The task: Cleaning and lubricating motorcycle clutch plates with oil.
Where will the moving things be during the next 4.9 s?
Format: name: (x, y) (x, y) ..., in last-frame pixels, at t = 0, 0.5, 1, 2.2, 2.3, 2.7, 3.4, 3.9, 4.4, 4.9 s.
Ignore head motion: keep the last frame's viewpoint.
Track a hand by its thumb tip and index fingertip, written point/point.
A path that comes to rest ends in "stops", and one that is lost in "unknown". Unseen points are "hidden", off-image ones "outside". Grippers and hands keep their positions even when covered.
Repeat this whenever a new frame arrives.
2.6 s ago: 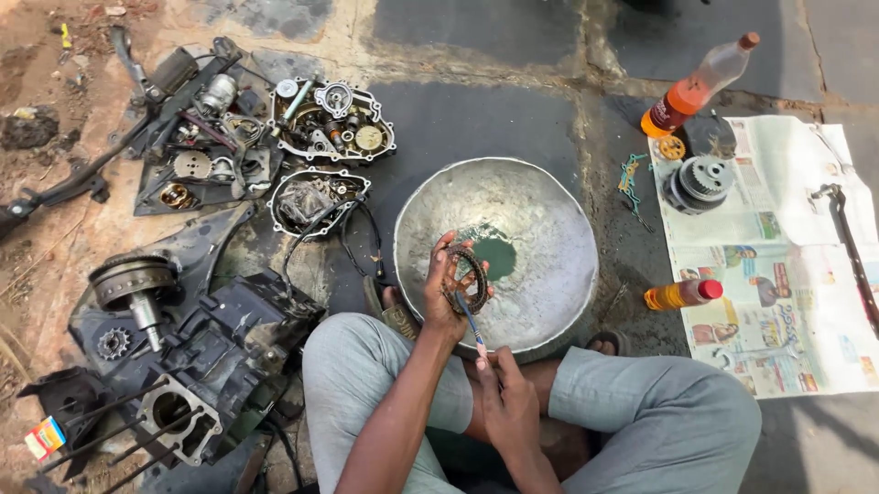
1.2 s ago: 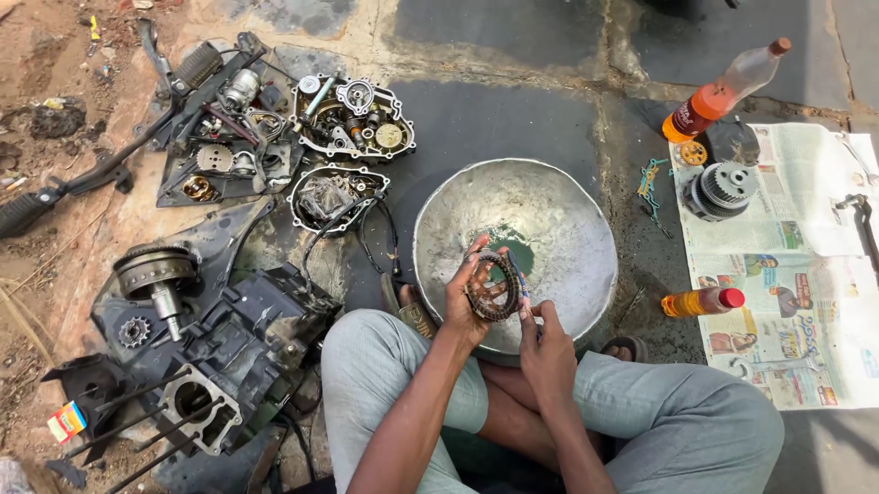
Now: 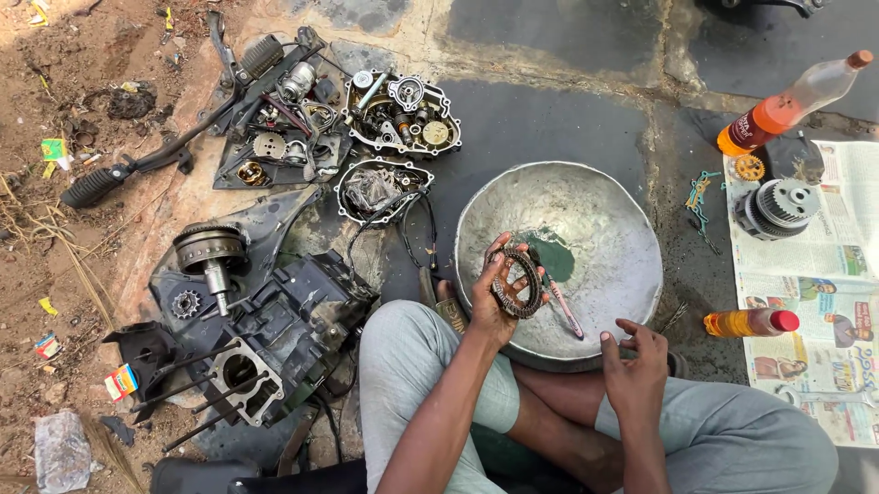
stack of ring-shaped clutch plates: (515, 283) (517, 283) (524, 273) (540, 289) (542, 291) (548, 293) (542, 298) (548, 303) (553, 297) (550, 295)
left hand: (498, 256)/(508, 235) (485, 256)/(505, 233) (483, 256)/(516, 232) (536, 293)/(534, 268) (536, 291)/(535, 268) (543, 282)/(544, 265) (531, 283)/(541, 284) (536, 286)/(526, 268) (524, 273)/(568, 287) (514, 264)/(565, 284)
right hand: (606, 335)/(622, 319) (599, 333)/(606, 316) (535, 307)/(542, 288) (534, 330)/(538, 273) (535, 331)/(537, 276) (556, 317)/(559, 278) (539, 323)/(539, 290) (561, 311)/(573, 278) (552, 314)/(564, 264) (565, 321)/(562, 277)

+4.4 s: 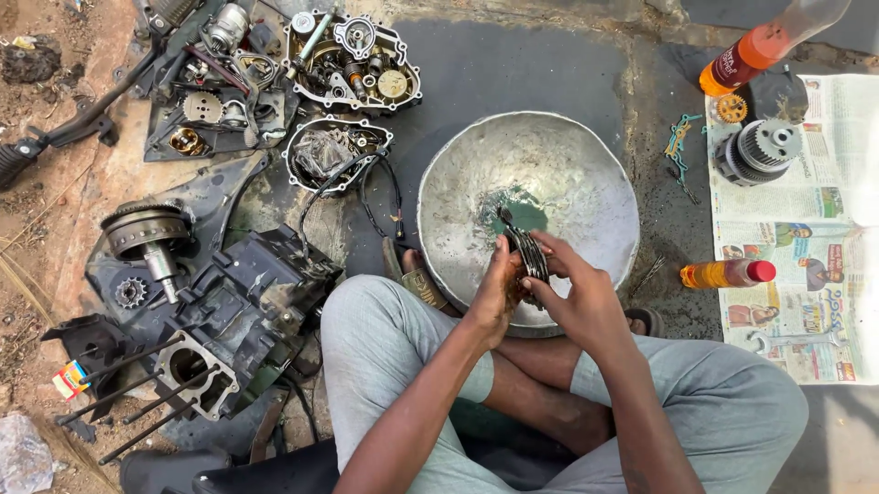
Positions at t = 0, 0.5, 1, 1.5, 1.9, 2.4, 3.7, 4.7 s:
stack of ring-shaped clutch plates: (529, 263) (526, 261) (527, 260) (528, 262) (528, 263) (525, 269) (512, 246) (502, 235)
left hand: (499, 239)/(545, 251) (487, 230)/(542, 247) (508, 236)/(549, 252) (510, 238)/(548, 261) (517, 241)/(544, 258) (516, 245)/(542, 264) (522, 263)/(535, 246) (508, 241)/(519, 219)
right hand: (528, 283)/(540, 229) (542, 289)/(538, 244) (541, 279)/(537, 259) (533, 282)/(529, 259) (540, 280)/(531, 260) (542, 280)/(531, 264) (595, 306)/(597, 296) (729, 315)/(729, 302)

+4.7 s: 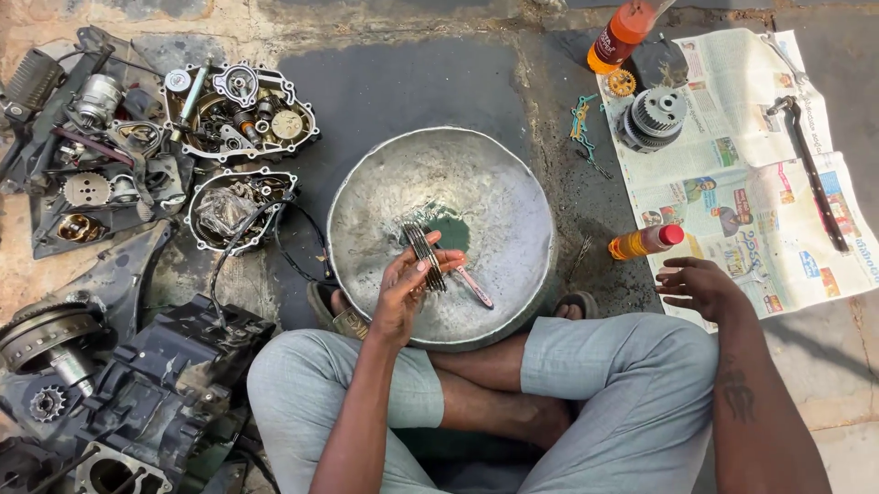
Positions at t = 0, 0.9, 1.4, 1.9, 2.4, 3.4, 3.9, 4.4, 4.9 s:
stack of ring-shaped clutch plates: (423, 257) (422, 255) (433, 262) (425, 263) (472, 246) (438, 247) (422, 244) stops
small red-capped bottle of amber oil: (646, 242) (648, 234) (661, 242) (687, 192) (627, 204) (614, 219) (630, 236) (651, 238) (657, 242)
left hand: (428, 263)/(440, 235) (404, 257)/(432, 240) (434, 254)/(442, 247) (435, 252)/(438, 250) (481, 236)/(483, 231) (434, 224)/(449, 231) (403, 217)/(421, 222) (412, 220)/(430, 222) (410, 222)/(430, 220)
right hand: (670, 275)/(669, 261) (650, 230)/(620, 262) (645, 237)/(621, 244) (660, 187)/(621, 192) (580, 209)/(596, 201) (521, 239)/(548, 209) (529, 256)/(556, 221) (547, 254)/(573, 220) (552, 254)/(572, 226)

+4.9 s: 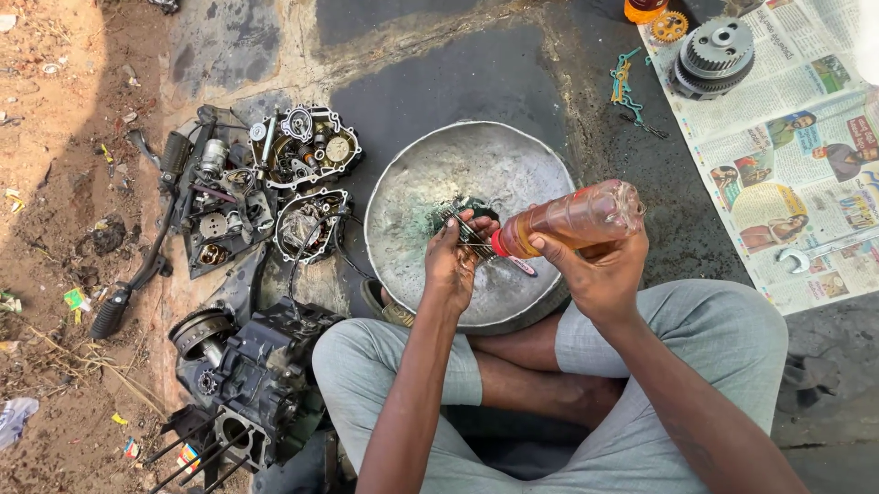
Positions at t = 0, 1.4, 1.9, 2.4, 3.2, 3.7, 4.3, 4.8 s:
small red-capped bottle of amber oil: (569, 221) (588, 205) (615, 188) (595, 197) (594, 209) (576, 214) (596, 201) (597, 200)
left hand: (448, 219)/(469, 214) (420, 216)/(431, 215) (421, 208)/(444, 235) (444, 208)/(466, 232) (448, 212)/(466, 228) (441, 221)/(451, 243) (437, 229)/(444, 254) (450, 232)/(458, 241)
right hand: (538, 237)/(559, 205) (562, 217)/(596, 189) (586, 198)/(634, 170) (572, 209)/(613, 183) (565, 224)/(595, 192) (551, 230)/(567, 204) (568, 214)/(591, 191) (573, 216)/(602, 185)

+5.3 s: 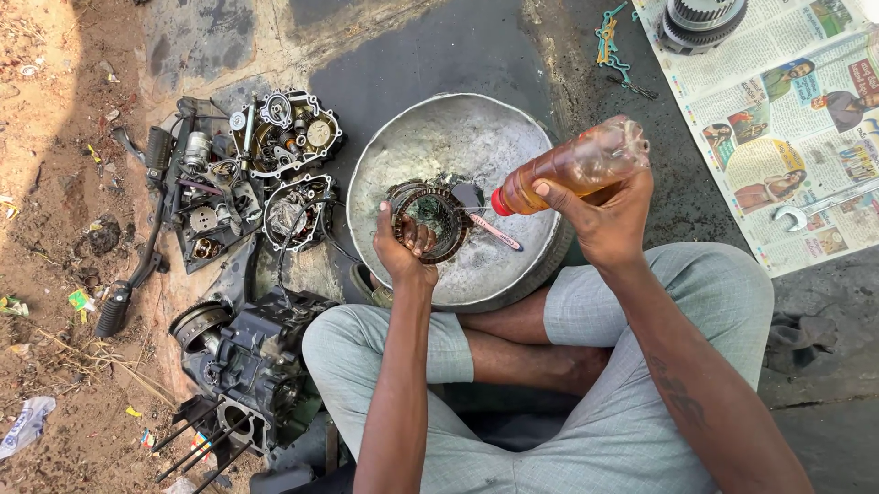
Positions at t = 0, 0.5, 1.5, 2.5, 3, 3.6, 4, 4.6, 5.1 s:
stack of ring-shaped clutch plates: (426, 222) (422, 218) (456, 224) (427, 220) (450, 222) (442, 206) (450, 202) (461, 207) (449, 205)
small red-capped bottle of amber oil: (571, 169) (555, 180) (532, 189) (537, 196) (570, 176) (557, 191) (562, 193) (562, 182) (552, 192)
left hand: (383, 204)/(402, 223) (375, 200)/(395, 217) (415, 202)/(430, 219) (382, 200)/(398, 213) (431, 195)/(435, 206) (460, 204)/(442, 192) (490, 220)/(465, 205) (503, 236)/(477, 218) (485, 223)/(461, 211)
right hand: (539, 186)/(566, 158) (524, 200)/(550, 165) (505, 209)/(518, 178) (508, 219)/(538, 181) (542, 195)/(573, 165) (526, 211)/(553, 170) (530, 208)/(572, 164) (527, 200)/(572, 165) (521, 209)/(557, 168)

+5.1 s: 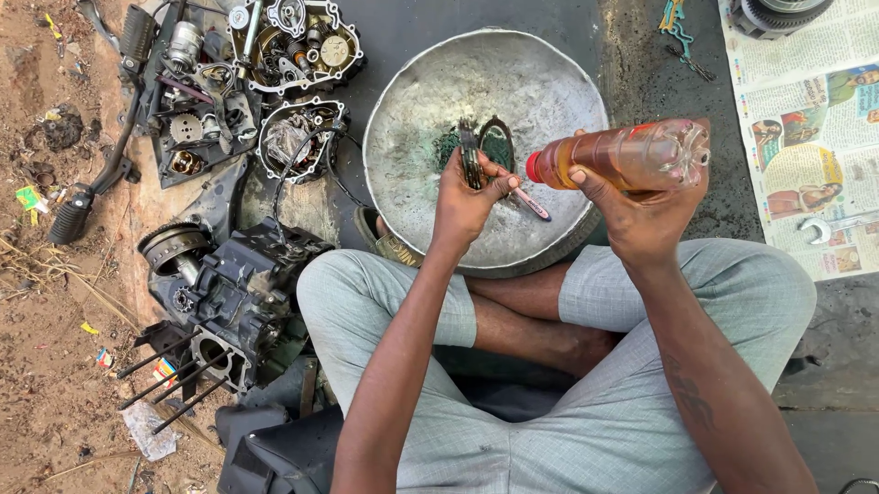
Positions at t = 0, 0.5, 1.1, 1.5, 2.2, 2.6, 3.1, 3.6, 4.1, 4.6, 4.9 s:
stack of ring-shaped clutch plates: (478, 154) (448, 153) (471, 149) (488, 153) (478, 167) (492, 190) (482, 181) (484, 184) (471, 176) (477, 165) (484, 172)
small red-capped bottle of amber oil: (619, 156) (596, 168) (605, 160) (624, 154) (647, 142) (659, 140) (651, 139) (660, 137) (656, 134) (649, 145) (665, 152)
left hand: (515, 180)/(489, 162) (486, 151)/(455, 153) (484, 160)/(476, 136) (503, 168)/(487, 167) (460, 165)/(478, 150) (465, 191)/(486, 172) (453, 177)/(468, 165) (467, 178)/(459, 190) (465, 182)/(464, 164) (462, 172)/(472, 147) (476, 183)/(484, 154)
right hand: (579, 171)/(631, 129) (558, 184)/(598, 150) (566, 177)/(618, 141) (585, 168)/(633, 128) (611, 158)/(668, 125) (624, 152)/(693, 120) (615, 157)/(672, 121) (624, 153)/(687, 107) (620, 147)/(674, 108) (680, 110)/(678, 99) (735, 96)/(699, 115)

